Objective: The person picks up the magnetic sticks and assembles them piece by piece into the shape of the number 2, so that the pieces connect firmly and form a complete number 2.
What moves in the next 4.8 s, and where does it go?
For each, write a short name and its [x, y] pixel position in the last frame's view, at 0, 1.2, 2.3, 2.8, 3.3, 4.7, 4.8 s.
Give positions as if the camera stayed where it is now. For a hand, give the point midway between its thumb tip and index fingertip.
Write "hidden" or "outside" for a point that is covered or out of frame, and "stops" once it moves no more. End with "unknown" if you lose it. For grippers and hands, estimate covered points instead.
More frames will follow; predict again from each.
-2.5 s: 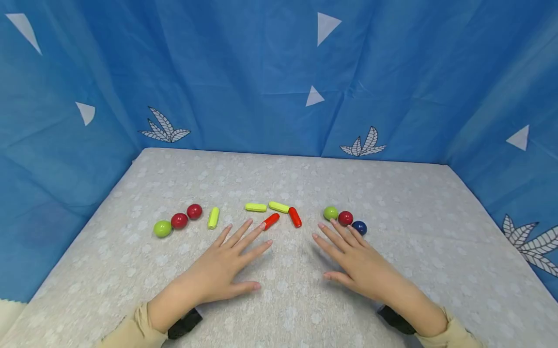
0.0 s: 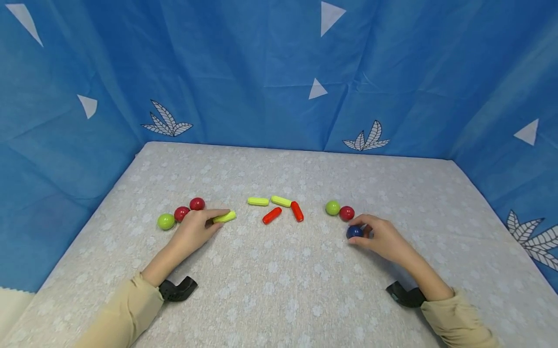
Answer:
yellow magnetic stick: [225, 217] [271, 247] [282, 247] [283, 250] [286, 253] stops
blue magnetic ball: [355, 232] [311, 248] [301, 247] [303, 251] [307, 252] stops
left hand: [223, 219] [270, 249] [281, 251] [282, 254] [285, 259] [198, 205] [198, 204]
right hand: [350, 236] [308, 250] [299, 252] [291, 256] stops

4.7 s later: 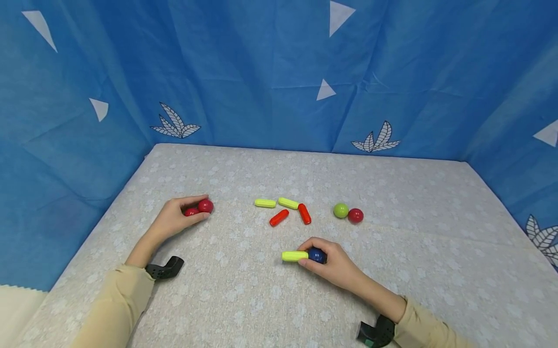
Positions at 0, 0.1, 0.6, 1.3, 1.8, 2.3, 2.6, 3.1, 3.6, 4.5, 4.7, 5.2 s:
yellow magnetic stick: [295, 256] [295, 256] [294, 255] [295, 254] [296, 252] [296, 251] [296, 250] [296, 252] [293, 244] [284, 247] [282, 247] [280, 245]
blue magnetic ball: [317, 255] [317, 255] [316, 255] [317, 254] [317, 253] [318, 252] [318, 250] [317, 252] [313, 244] [304, 249] [302, 248] [300, 245]
red magnetic ball: [206, 206] [206, 206] [206, 203] [228, 205] [262, 237] [275, 254] [276, 253] [275, 251] [273, 243] [265, 246] stops
left hand: [205, 206] [205, 206] [204, 204] [229, 207] [264, 241] [279, 258] [279, 257] [278, 255] [275, 245] [284, 253] stops
right hand: [298, 260] [298, 260] [297, 260] [297, 259] [299, 257] [299, 255] [301, 254] [299, 256] [302, 247] [295, 254] [297, 249] [305, 211]

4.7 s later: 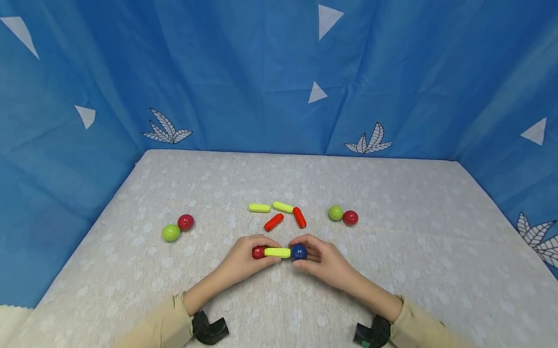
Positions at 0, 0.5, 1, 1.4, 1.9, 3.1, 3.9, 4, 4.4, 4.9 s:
yellow magnetic stick: [277, 252] [275, 250] [275, 248] [273, 248] [273, 247] [265, 237] [270, 227] stops
blue magnetic ball: [298, 252] [296, 250] [295, 248] [295, 248] [294, 246] [285, 236] [291, 226] stops
red magnetic ball: [258, 252] [256, 251] [254, 249] [253, 249] [252, 247] [245, 238] [251, 229] stops
red magnetic stick: [299, 217] [299, 217] [301, 215] [303, 217] [306, 225] [309, 244] [297, 251] stops
left hand: [280, 257] [278, 255] [277, 253] [276, 252] [275, 251] [267, 240] [271, 231] stops
right hand: [292, 254] [300, 215] [299, 219] [303, 221] [303, 222] [306, 240] [297, 248] [297, 249] stops

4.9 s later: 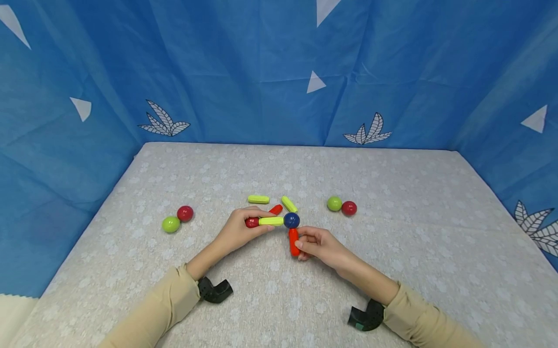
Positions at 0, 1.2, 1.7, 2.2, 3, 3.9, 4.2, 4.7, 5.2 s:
left hand: [273, 224] [274, 228] [274, 230] [273, 228] [277, 232] stops
right hand: [293, 243] [292, 242] [293, 242] [292, 243] [293, 243] [294, 244] [294, 244] [315, 219] [350, 205]

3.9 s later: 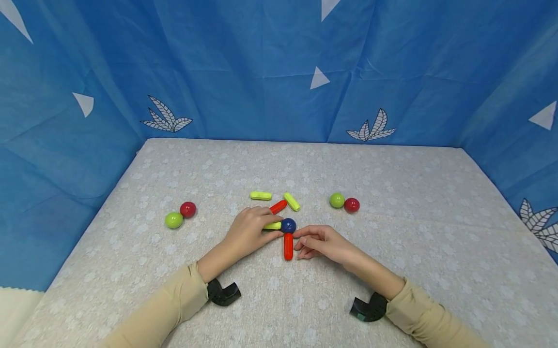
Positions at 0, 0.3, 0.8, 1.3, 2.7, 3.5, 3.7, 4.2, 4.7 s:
yellow magnetic stick: [271, 226] [271, 225] [272, 226] [270, 225] [272, 216] [273, 213] [273, 214] [274, 217] [275, 219]
blue magnetic ball: [289, 226] [289, 225] [288, 226] [287, 225] [289, 216] [291, 214] [290, 214] [291, 217] [292, 219]
red magnetic stick: [289, 246] [288, 247] [288, 246] [288, 246] [290, 235] [292, 234] [293, 235] stops
red magnetic ball: [351, 205] [351, 205] [351, 205] [351, 205] [303, 259] [294, 258] stops
left hand: [283, 230] [283, 230] [283, 230] [282, 231] [283, 221] stops
right hand: [296, 241] [296, 241] [318, 217] [353, 203] [301, 258] [294, 259] [293, 256] [293, 231] [291, 230]

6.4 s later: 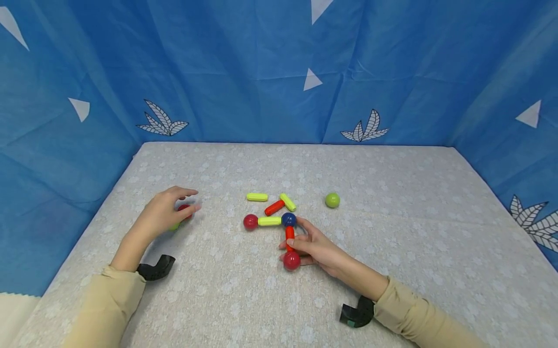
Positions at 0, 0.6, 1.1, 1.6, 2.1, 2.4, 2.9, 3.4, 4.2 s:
yellow magnetic stick: [257, 197] [257, 197] [258, 197] [254, 193] [248, 218] [254, 231] [263, 250] [270, 257] [271, 257]
left hand: [195, 200] [249, 194] [255, 200] [249, 197] [244, 222] [253, 237] [261, 254] [268, 262] [269, 262]

